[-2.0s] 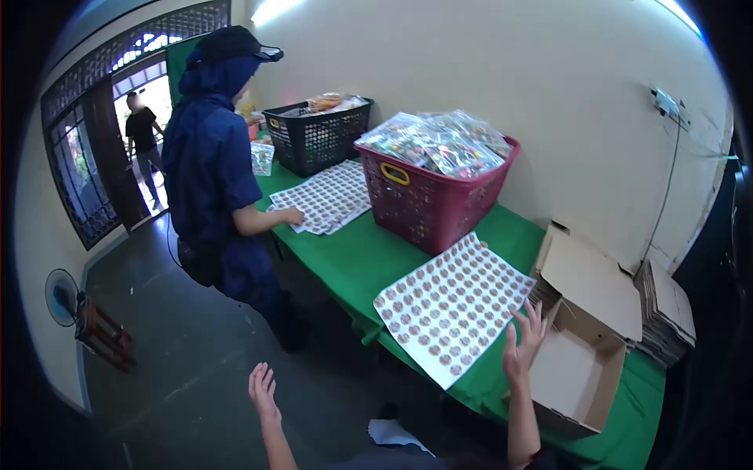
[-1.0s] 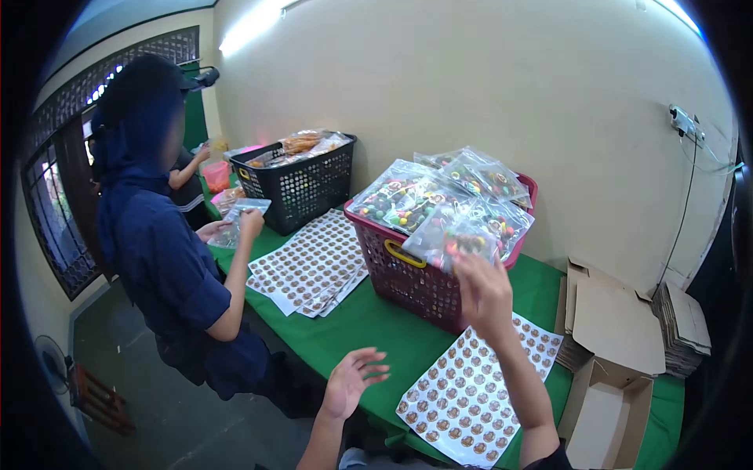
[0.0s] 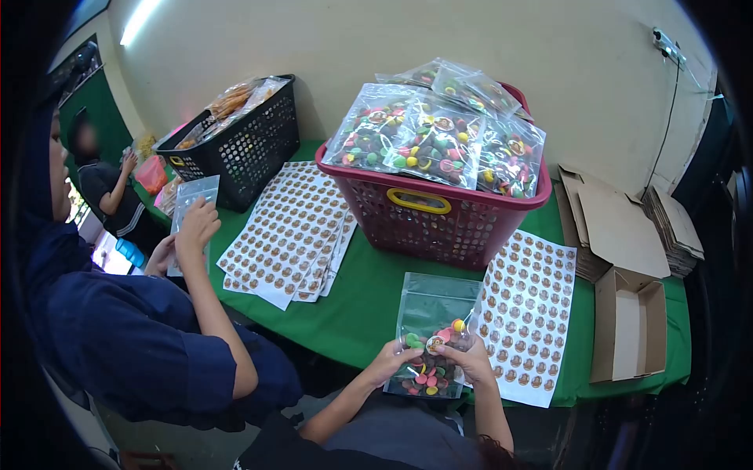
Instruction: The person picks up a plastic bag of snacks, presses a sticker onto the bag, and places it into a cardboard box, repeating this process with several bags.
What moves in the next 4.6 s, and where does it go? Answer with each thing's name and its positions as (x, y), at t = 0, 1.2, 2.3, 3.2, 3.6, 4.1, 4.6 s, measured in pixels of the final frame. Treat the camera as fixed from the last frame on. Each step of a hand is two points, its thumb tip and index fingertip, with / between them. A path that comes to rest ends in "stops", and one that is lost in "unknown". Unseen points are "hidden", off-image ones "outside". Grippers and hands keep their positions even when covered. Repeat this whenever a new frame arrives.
clear zip bag of colorful snacks: (433, 336) (549, 404) (658, 402) (665, 356) (662, 349) stops
left hand: (417, 352)/(425, 341) (538, 405)/(525, 400) (642, 398)/(633, 393) (654, 357)/(646, 354) (650, 329)/(645, 328) (655, 325)/(652, 324) (658, 327)/(654, 323)
right hand: (438, 348)/(444, 330) (546, 399)/(538, 391) (646, 408)/(642, 402) (660, 358)/(655, 350) (657, 351)/(651, 344) (664, 319)/(658, 317) (658, 321)/(656, 322)

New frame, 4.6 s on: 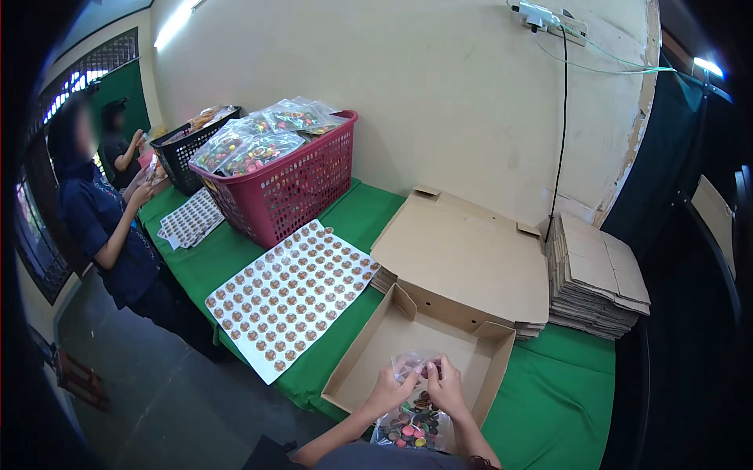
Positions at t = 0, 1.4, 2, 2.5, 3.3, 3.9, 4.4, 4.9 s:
clear zip bag of colorful snacks: (413, 407) (423, 399) (408, 430) (477, 405) (465, 412) (440, 405) (436, 416) (437, 400)
left hand: (418, 370)/(419, 364) (403, 360)/(410, 361) (382, 392)/(383, 396) outside/(479, 414) (459, 392)/(451, 392) (444, 427)/(440, 393) (433, 425)/(433, 421) (430, 406)/(429, 404)
right hand: (429, 365)/(429, 366) (459, 362)/(445, 362) (445, 391)/(432, 392) (495, 448)/(482, 414) (505, 400)/(500, 397) (490, 443)/(479, 423) (446, 427)/(444, 422) (441, 416)/(438, 408)

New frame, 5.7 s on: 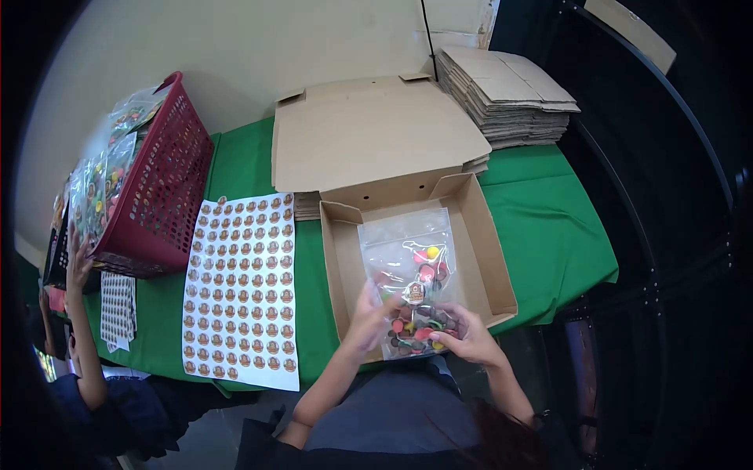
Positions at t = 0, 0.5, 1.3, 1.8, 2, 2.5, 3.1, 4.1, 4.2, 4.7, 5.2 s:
clear zip bag of colorful snacks: (409, 284) (421, 299) (409, 292) (411, 295) (417, 298) (422, 317) (419, 322) (442, 262) (436, 287) (481, 353) (442, 316)
left hand: (387, 286)/(379, 269) (415, 309)/(403, 289) (360, 295)/(338, 276) (399, 304)/(399, 303) (407, 308)/(406, 303) (401, 273)/(399, 267) (406, 280)/(401, 278) (488, 333)/(433, 270) (498, 323)/(436, 267) (470, 372)/(462, 364) (415, 289)/(388, 292)
right hand: (434, 338)/(433, 310) (431, 311)/(435, 294) (431, 328)/(439, 286) (430, 303)/(425, 275) (431, 297)/(426, 280) (439, 280)/(425, 265) (414, 275)/(419, 275) (471, 266)/(456, 274) (518, 314)/(469, 315) (520, 351)/(496, 331) (485, 287)/(502, 287)

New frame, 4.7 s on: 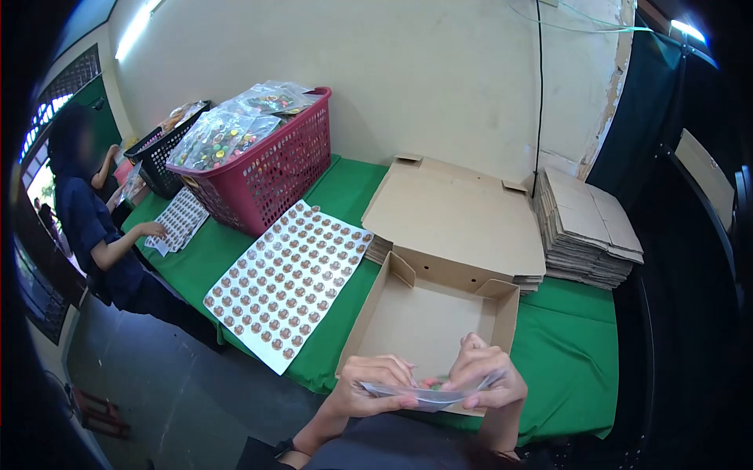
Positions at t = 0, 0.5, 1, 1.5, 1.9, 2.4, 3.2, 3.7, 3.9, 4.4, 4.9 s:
clear zip bag of colorful snacks: (431, 391) (421, 356) (422, 319) (412, 334) (442, 342) (431, 341) (389, 343) stops
left hand: (415, 401)/(413, 392) (415, 328)/(397, 319) (430, 365)/(425, 326) (412, 353)/(406, 340) (418, 349)/(412, 338) (352, 369)/(349, 356) (363, 381)/(344, 362) (345, 382)/(334, 360) (331, 384)/(327, 365) (192, 425)/(199, 416) (150, 425)/(161, 423)
right hand: (459, 408)/(450, 382) (462, 351)/(475, 360) (413, 371)/(422, 345) (425, 352)/(440, 342) (455, 380)/(469, 334) (440, 366)/(454, 336) (394, 379)/(384, 349) (388, 378)/(379, 348) (391, 367)/(389, 335) (291, 400)/(302, 380) (217, 355)/(219, 337)

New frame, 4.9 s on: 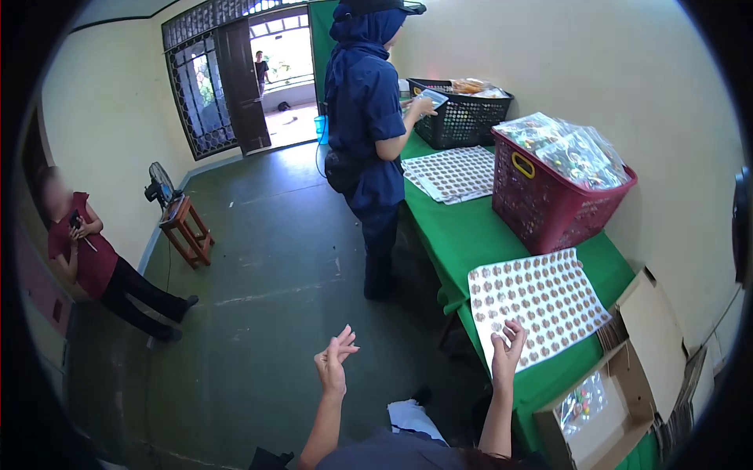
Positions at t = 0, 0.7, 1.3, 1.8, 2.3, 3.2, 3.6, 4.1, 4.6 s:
clear zip bag of colorful snacks: (585, 159) (585, 159) (585, 159) (568, 147) (548, 254) (424, 448) outside outside (609, 425)
left hand: (333, 343)/(354, 352) (406, 230)/(412, 226) (511, 165)/(512, 164) (540, 139)/(541, 130) (495, 220)/(501, 203) (441, 432)/(439, 441) outside (586, 459)/(608, 442) (616, 421)/(622, 399)
right hand: (494, 337)/(508, 325) (522, 249)/(527, 244) (567, 251)/(573, 248) (542, 262)/(546, 261) (562, 264)/(555, 246) (416, 440)/(419, 468) outside outside (621, 427)/(623, 433)

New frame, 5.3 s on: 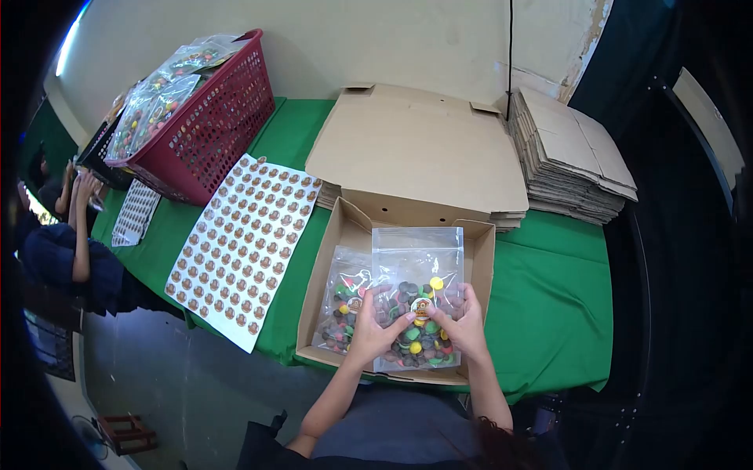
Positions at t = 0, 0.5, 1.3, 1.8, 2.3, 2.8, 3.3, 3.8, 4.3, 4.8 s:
clear zip bag of colorful snacks: (418, 300) (425, 286) (423, 284) (426, 285) (419, 296) (421, 296) (419, 294) (402, 300) (402, 306) (423, 290)
left hand: (412, 314)/(392, 287) (424, 308)/(399, 275) (420, 306)/(395, 274) (426, 310)/(402, 278) (419, 300)/(389, 274) (422, 301)/(389, 275) (415, 295)/(389, 280) (397, 305)/(365, 283) (401, 314)/(366, 287) (423, 292)/(397, 274)
right hand: (432, 305)/(446, 289) (440, 305)/(450, 277) (438, 290)/(448, 274) (437, 287)/(449, 277) (437, 293)/(443, 287) (442, 291)/(443, 285) (428, 299)/(436, 285) (413, 307)/(420, 284) (413, 310)/(420, 289) (435, 296)/(443, 279)

